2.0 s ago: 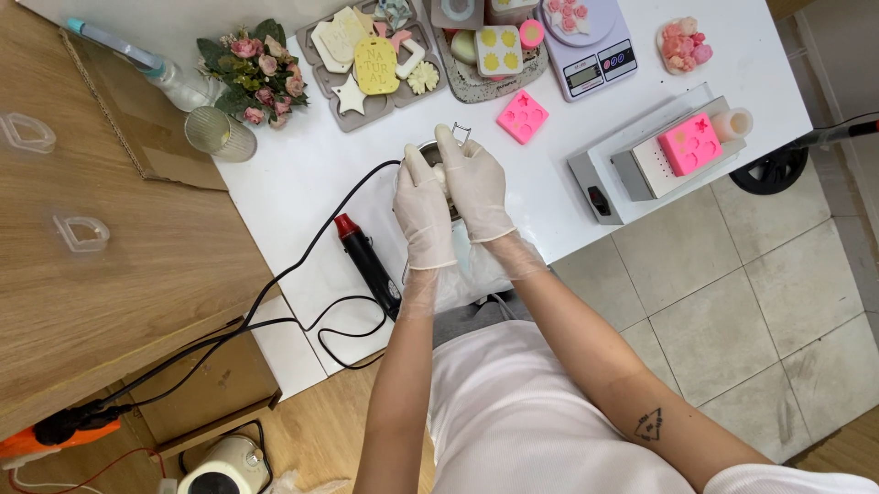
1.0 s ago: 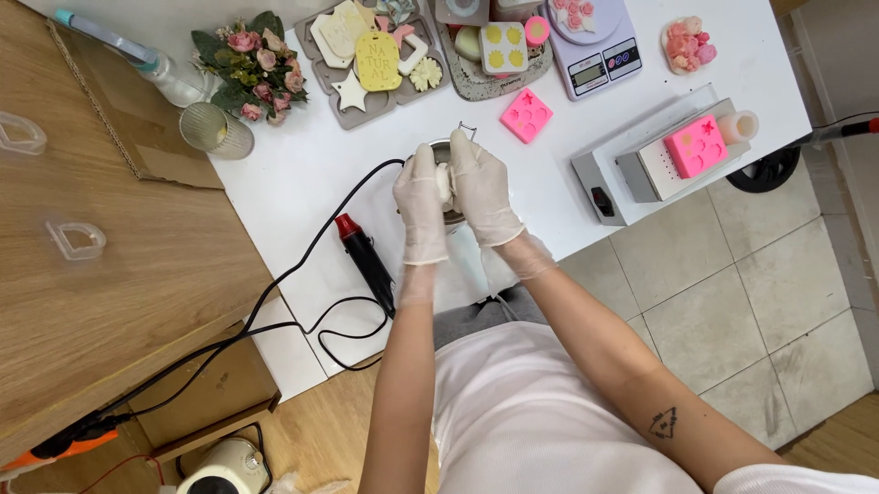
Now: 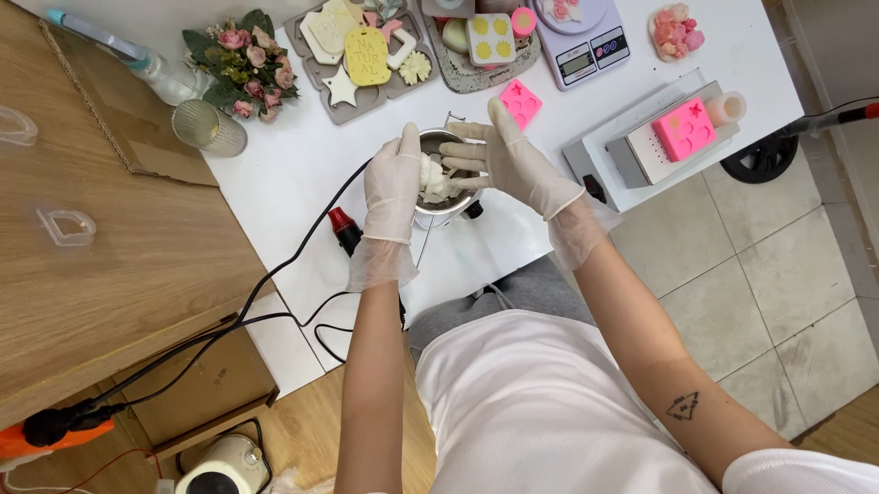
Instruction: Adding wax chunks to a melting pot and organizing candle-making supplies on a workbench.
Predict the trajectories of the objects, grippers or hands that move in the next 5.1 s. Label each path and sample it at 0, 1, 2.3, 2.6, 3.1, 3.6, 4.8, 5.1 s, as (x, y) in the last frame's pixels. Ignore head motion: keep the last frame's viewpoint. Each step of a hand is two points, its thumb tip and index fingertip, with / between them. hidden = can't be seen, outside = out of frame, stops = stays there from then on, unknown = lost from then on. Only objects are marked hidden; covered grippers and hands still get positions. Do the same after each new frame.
left hand: (411, 127)/(422, 152) (414, 130)/(429, 169) (451, 174)/(433, 175) (448, 172)/(430, 178) (434, 167)/(427, 182) (440, 166)/(426, 183) (420, 142)/(417, 153) (414, 142)/(421, 148)
right hand: (498, 100)/(447, 127) (523, 104)/(465, 85) (438, 197)/(443, 178) (439, 185)/(443, 170) (445, 182)/(442, 171) (442, 180)/(439, 169) (467, 143)/(465, 155) (542, 102)/(465, 116)

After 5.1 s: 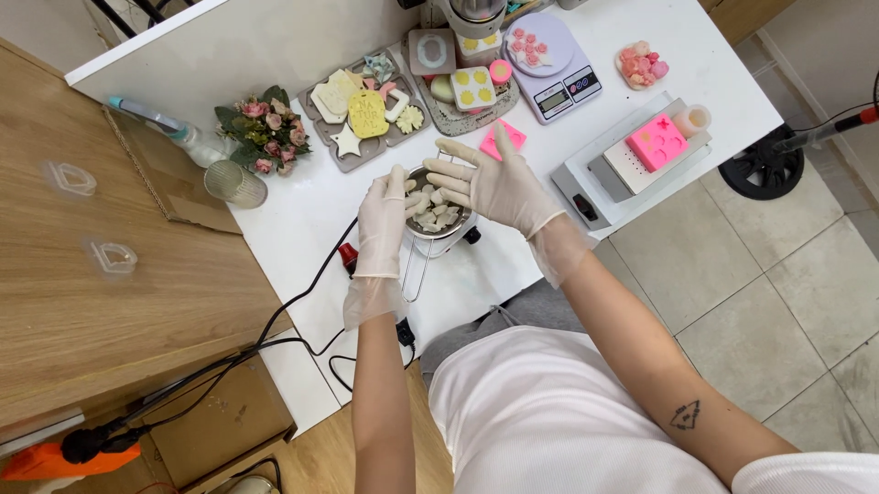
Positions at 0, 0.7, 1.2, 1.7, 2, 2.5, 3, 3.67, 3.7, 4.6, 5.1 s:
gold stirring spoon: hidden hidden (394, 226) (394, 226) (394, 226) (394, 226) (394, 226) (394, 226) (394, 226) (384, 229) (426, 222)
left hand: (396, 168)/(407, 176) (422, 189)/(412, 169) (459, 178)/(459, 171) (642, 69)/(628, 63) (671, 50)/(652, 44) (693, 33)/(634, 32) outside (484, 220)/(464, 165) (489, 222)/(462, 171) (334, 336)/(353, 316) (338, 323)/(352, 306)
right hand: (502, 123)/(439, 142) (536, 129)/(458, 140) (619, 66)/(542, 74) outside outside outside outside (546, 218)/(502, 154) (531, 237)/(496, 167) (379, 238)/(381, 231) (435, 223)/(428, 214)

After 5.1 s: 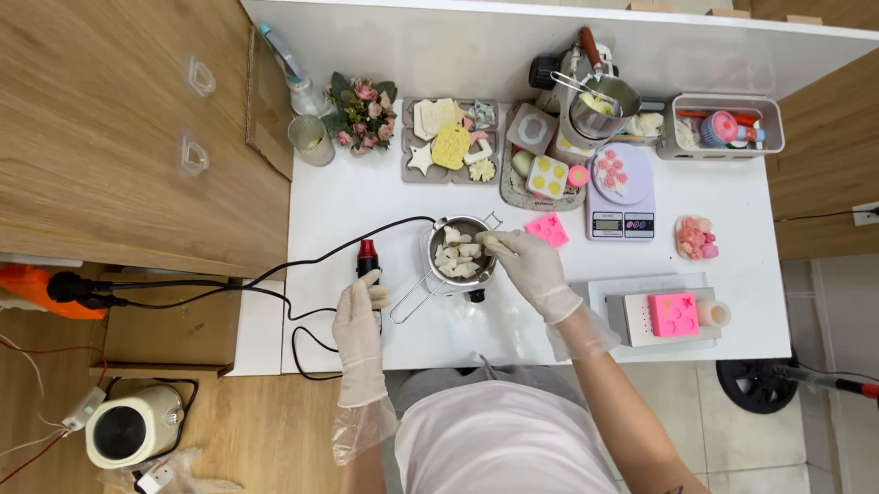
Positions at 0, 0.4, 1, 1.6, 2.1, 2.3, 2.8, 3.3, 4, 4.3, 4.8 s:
gold stirring spoon: (478, 243) (476, 242) (506, 243) stops
left hand: (358, 284)/(375, 277) (368, 285)/(385, 278) (358, 288)/(363, 280) (403, 316)/(406, 298) (683, 427)/(668, 393) outside/(794, 492) outside outside (706, 476)/(736, 418) (712, 475)/(739, 422) (733, 473)/(747, 427)
right hand: (487, 249)/(484, 238) (482, 250)/(476, 240) (516, 265)/(540, 250) (696, 300)/(657, 288) outside outside (867, 416)/(837, 381) (822, 393)/(764, 369) (701, 387)/(671, 397) (691, 387)/(658, 385) (687, 387)/(665, 390)

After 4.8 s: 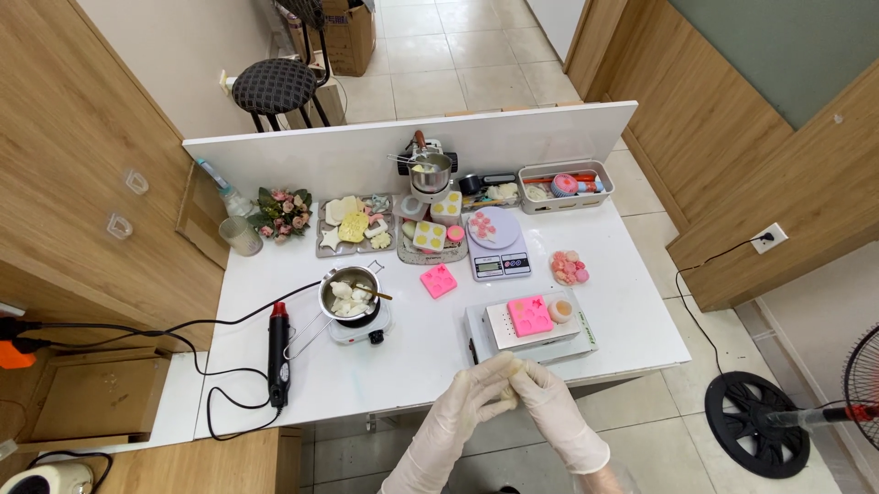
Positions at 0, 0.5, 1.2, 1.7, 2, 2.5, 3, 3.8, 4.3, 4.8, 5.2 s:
gold stirring spoon: (375, 292) (375, 292) (375, 292) (375, 292) (375, 292) (375, 292) (375, 292) (363, 303) (351, 288) (351, 284) (339, 296)
left hand: (455, 369)/(506, 358) (448, 372)/(497, 362) (442, 376)/(488, 366) (449, 384)/(491, 375) (430, 395)/(473, 390) (464, 437)/(450, 449) (401, 466)/(393, 488) (290, 368)/(280, 379) (306, 397)/(297, 416) (270, 388)/(265, 398) (303, 382)/(303, 393)
right hand: (513, 371)/(504, 383) (505, 374)/(502, 397) (499, 379)/(498, 400) (495, 380)/(500, 400) (507, 373)/(513, 393) (522, 401)/(531, 397) (456, 402)/(465, 397) (377, 317)/(369, 313) (349, 279)/(350, 289) (343, 275)/(347, 289) (328, 292)/(336, 305)

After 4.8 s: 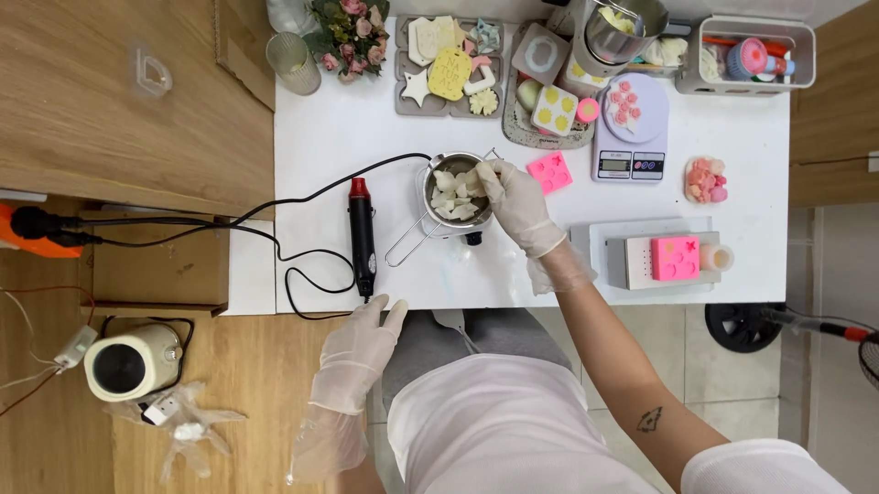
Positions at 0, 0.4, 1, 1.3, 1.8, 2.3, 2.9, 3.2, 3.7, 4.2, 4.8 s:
gold stirring spoon: (481, 176) (458, 192) (480, 186) (483, 185) (489, 176) (482, 186) (493, 196) (492, 196) (495, 196) (470, 205) (464, 199)
left hand: (401, 306)/(380, 299) (428, 294)/(411, 288) (433, 268)/(401, 223) (425, 265)/(408, 227) (425, 263)/(407, 225) (424, 261)/(406, 224) (413, 255)/(405, 217) (421, 256)/(406, 217) (414, 257)/(405, 221) (408, 257)/(403, 221) (405, 261)/(401, 220)
right hand: (480, 168)/(475, 181) (459, 189)/(458, 200) (490, 178)/(484, 178) (489, 175)/(476, 186) (499, 171)/(495, 186) (485, 180)/(480, 189) (498, 182)/(502, 196) (500, 178)/(491, 194) (505, 180)/(497, 191) (485, 191)/(478, 200) (471, 199)/(478, 200)

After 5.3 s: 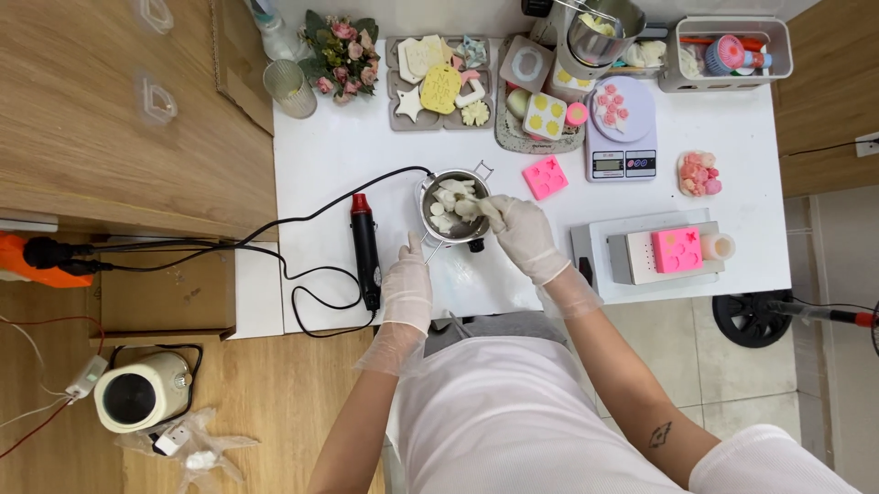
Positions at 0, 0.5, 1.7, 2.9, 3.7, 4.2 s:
gold stirring spoon: (475, 202) (477, 199) (460, 207) (461, 203) (487, 198) (489, 221)
right hand: (488, 212)/(487, 217) (485, 207)/(487, 207) (466, 206)/(460, 207) (458, 209)/(459, 211) (485, 188)/(479, 200) (494, 200)/(492, 223)

